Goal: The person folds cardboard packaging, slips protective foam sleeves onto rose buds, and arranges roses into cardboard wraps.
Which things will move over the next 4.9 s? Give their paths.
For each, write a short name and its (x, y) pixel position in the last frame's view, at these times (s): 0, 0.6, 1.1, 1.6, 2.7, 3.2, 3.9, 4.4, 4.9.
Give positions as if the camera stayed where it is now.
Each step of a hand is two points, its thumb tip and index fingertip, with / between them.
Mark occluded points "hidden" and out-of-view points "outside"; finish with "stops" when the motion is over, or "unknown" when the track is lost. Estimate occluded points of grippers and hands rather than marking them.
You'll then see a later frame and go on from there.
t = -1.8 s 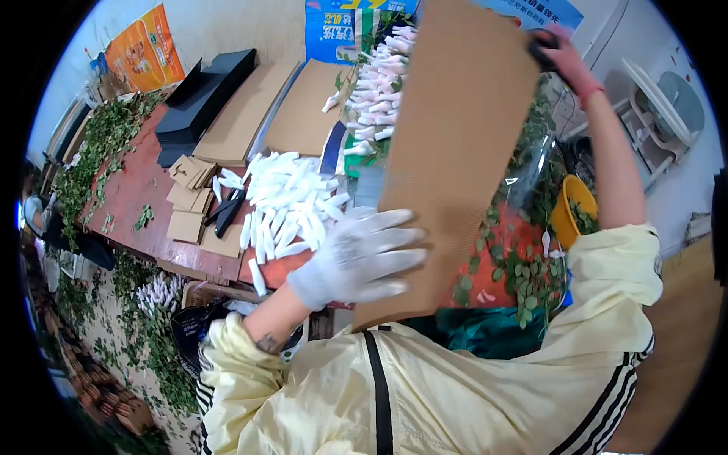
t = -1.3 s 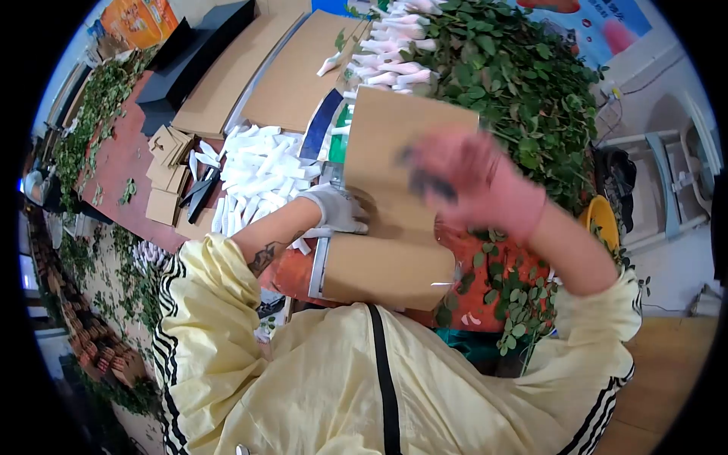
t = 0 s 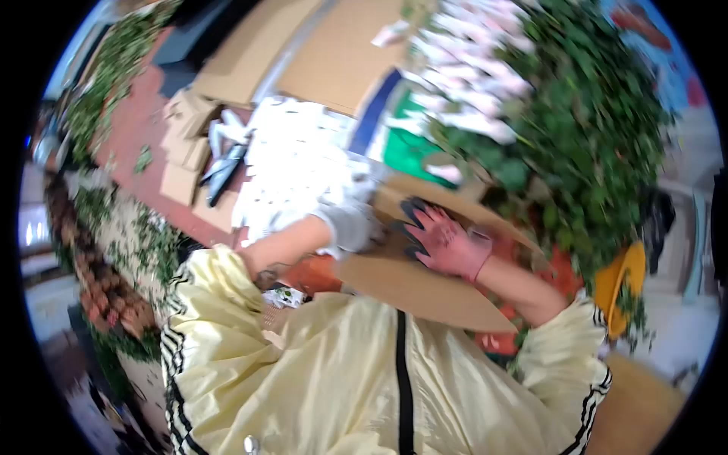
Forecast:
large corrugated cardboard wrap: (415, 250) (439, 239) (440, 238) (450, 229) (426, 252) (423, 256) (421, 273) (426, 257) (426, 254)
small cardboard insert: hidden (219, 210) (224, 208) (216, 209) (225, 211) (528, 308) (396, 233) stops
left hand: (366, 246)/(369, 243) (187, 176)/(159, 185) (206, 220)/(211, 204) (212, 244)/(220, 223) (152, 185)/(151, 127) (360, 276)/(384, 233) (361, 273)/(375, 262) (368, 253)/(383, 237) (365, 249)/(376, 242)
right hand: (419, 260)/(413, 234) (416, 254)/(412, 226) (415, 254)/(412, 226) (418, 252)/(413, 224) (411, 280)/(396, 226) (547, 295)/(516, 286) (421, 234)/(422, 235) (413, 234)/(423, 243) (408, 234)/(427, 230)

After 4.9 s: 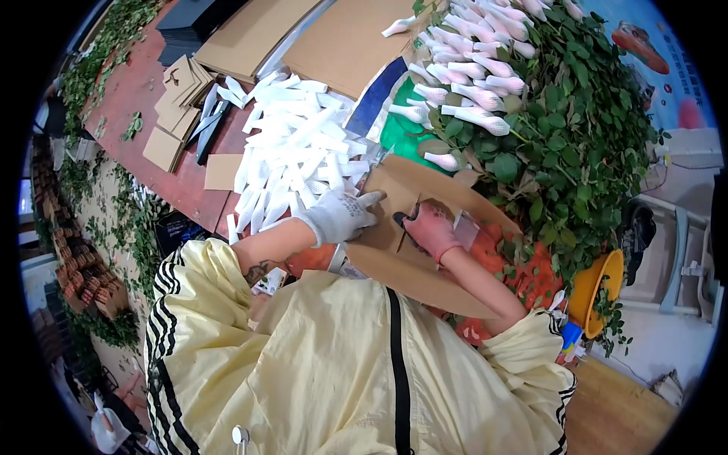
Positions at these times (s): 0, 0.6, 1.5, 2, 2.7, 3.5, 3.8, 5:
large corrugated cardboard wrap: (415, 239) (414, 239) (431, 245) stops
bunch of pink roses: hidden hidden (508, 110) (569, 110) (582, 101) (642, 109) (624, 118) hidden
left hand: (356, 229)/(367, 223) (356, 227)/(369, 224) (374, 222)/(381, 214) (496, 89)/(494, 74) (538, 104)/(541, 91) (546, 74)/(536, 60) (586, 110)/(581, 97) unknown
right hand: (399, 218)/(417, 216) (406, 239)/(412, 222) (527, 135)/(541, 108) (575, 136)/(585, 107) (583, 126)/(593, 101) (635, 125)/(645, 112) (624, 134)/(634, 118) unknown

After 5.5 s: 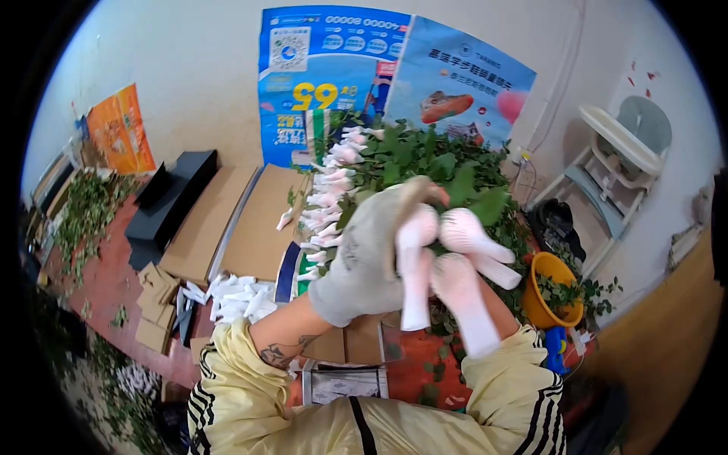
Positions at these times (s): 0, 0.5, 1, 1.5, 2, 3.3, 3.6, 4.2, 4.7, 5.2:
bunch of pink roses: (449, 233) (434, 270) (505, 260) (510, 259) (480, 220) (434, 245) (397, 257) (548, 146) (582, 175) (346, 338)
left hand: (433, 258)/(433, 195) (431, 279)/(428, 223) (471, 293)/(492, 234) (481, 280)/(491, 237) (451, 296)/(439, 179) (432, 285)/(419, 199) (380, 292)/(365, 216) (372, 260)/(355, 176) (291, 332)/(300, 327) (281, 349)/(288, 346)
right hand: (451, 225)/(442, 198) (418, 243)/(415, 214) (477, 254)/(482, 222) (505, 255)/(507, 226) (491, 216)/(479, 193) (446, 216)/(432, 191) (397, 249)/(410, 202) (534, 142)/(533, 125) (561, 184)/(568, 154) (370, 348)/(363, 329)

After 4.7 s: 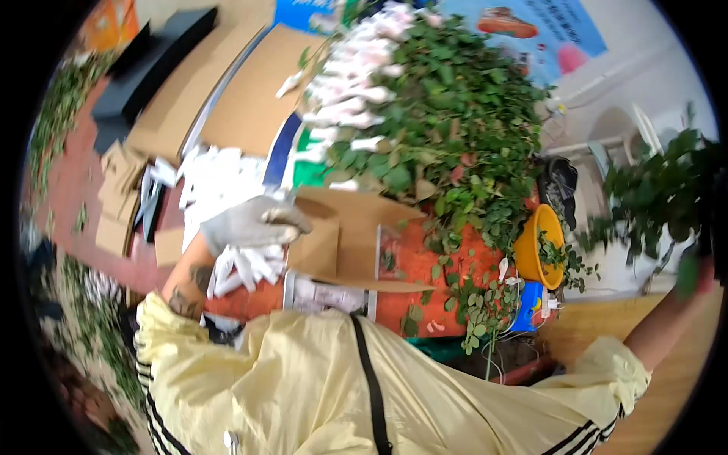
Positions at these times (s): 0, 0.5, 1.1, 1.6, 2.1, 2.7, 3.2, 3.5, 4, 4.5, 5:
bunch of pink roses: (671, 193) (346, 242) (347, 245) (342, 247) (339, 244) (334, 243) (333, 240) (336, 242) (341, 242) (336, 239) (333, 244)
white foam net sleeve: hidden hidden hidden hidden hidden hidden hidden hidden (321, 250) (316, 264) (307, 265)
left hand: (295, 238)/(304, 230) (271, 254)/(278, 249) (312, 245)/(312, 236) (311, 259)/(311, 230) (305, 252)/(303, 215) (304, 261)/(303, 250) (303, 245)/(310, 234) (304, 247)/(308, 240) (309, 251)/(314, 241) (299, 265)/(299, 256) (288, 261)/(287, 258)
right hand: (644, 181)/(658, 160) (371, 258)/(366, 232) (397, 247)/(392, 222) (387, 261)/(374, 246) (363, 276)/(353, 258) (354, 265)/(346, 248) (355, 264)/(348, 252) (354, 261)/(352, 245) (360, 276)/(355, 260) (338, 272)/(337, 262) (335, 271)/(333, 262)

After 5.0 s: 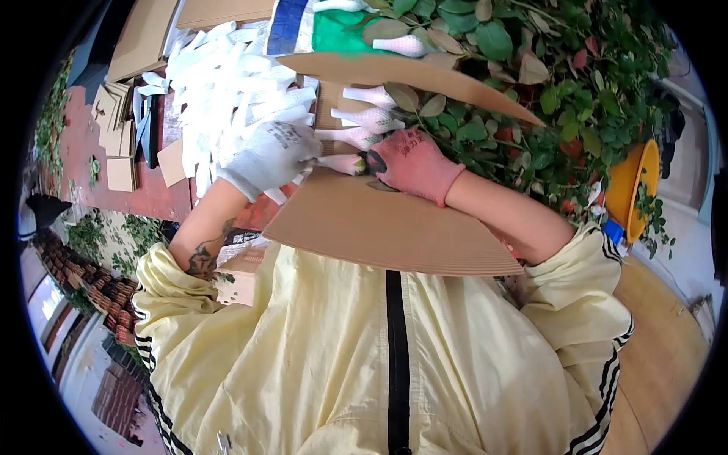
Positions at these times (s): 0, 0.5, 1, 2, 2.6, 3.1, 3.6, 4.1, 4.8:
white foam net sleeve: (350, 136) (351, 138) (356, 147) (291, 99) hidden hidden hidden hidden hidden
left hand: (309, 162)/(309, 156) (340, 175)/(346, 161) (336, 174)/(344, 160) (294, 128)/(303, 112) (301, 136)/(308, 126) (346, 151)/(352, 142) (344, 171)/(354, 141) (341, 170)/(352, 147) (329, 162)/(350, 145)
right hand: (383, 171)/(381, 155) (392, 159)/(393, 141) (387, 155)/(384, 137) (386, 151)/(382, 140) (387, 150)/(383, 140) (385, 177)/(385, 157) (384, 169)/(382, 140) (429, 170)/(410, 155) (398, 144)/(393, 116)

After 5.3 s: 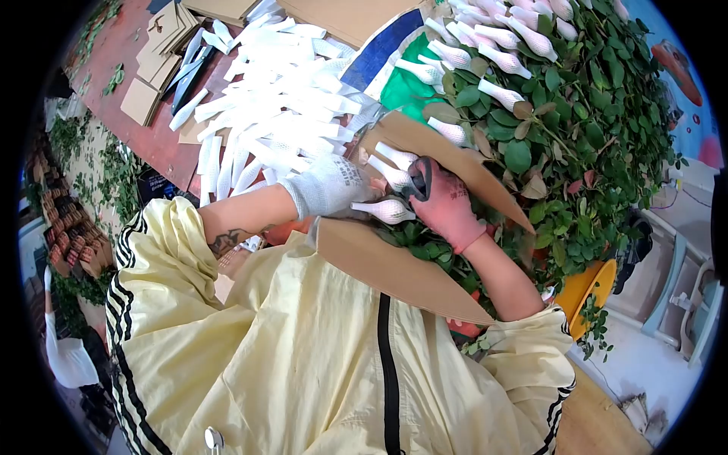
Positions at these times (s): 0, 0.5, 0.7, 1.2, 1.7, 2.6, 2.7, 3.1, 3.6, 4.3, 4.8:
bunch of pink roses: (402, 188) (400, 187) (396, 186) (397, 189) (396, 189) (402, 190) (400, 190) (397, 192) (393, 195) (403, 201) (438, 217)
white foam net sleeve: (391, 175) (382, 170) (374, 172) (383, 177) (356, 158) (340, 140) (340, 140) hidden hidden hidden hidden
white foam net sleeve: (397, 157) (397, 157) (397, 157) (397, 157) (397, 157) (392, 162) (389, 158) (393, 166) (378, 157) hidden hidden
left hand: (345, 197)/(371, 192) (356, 206)/(372, 193) (370, 209)/(381, 193) (364, 176)/(369, 162) (334, 143)/(337, 139) (370, 202)/(372, 194) (368, 195)/(378, 188) (377, 190)/(388, 178) (343, 137)/(355, 134) (379, 184)/(405, 169) (382, 199)/(400, 169)
right hand: (407, 198)/(416, 169) (400, 197)/(410, 171) (397, 200)/(406, 172) (398, 201)/(407, 175) (399, 195)/(403, 181) (417, 185)/(423, 159) (410, 181)/(419, 156) (412, 188)/(415, 167) (410, 189)/(415, 165) (418, 231)/(420, 198) (487, 243)/(497, 218)

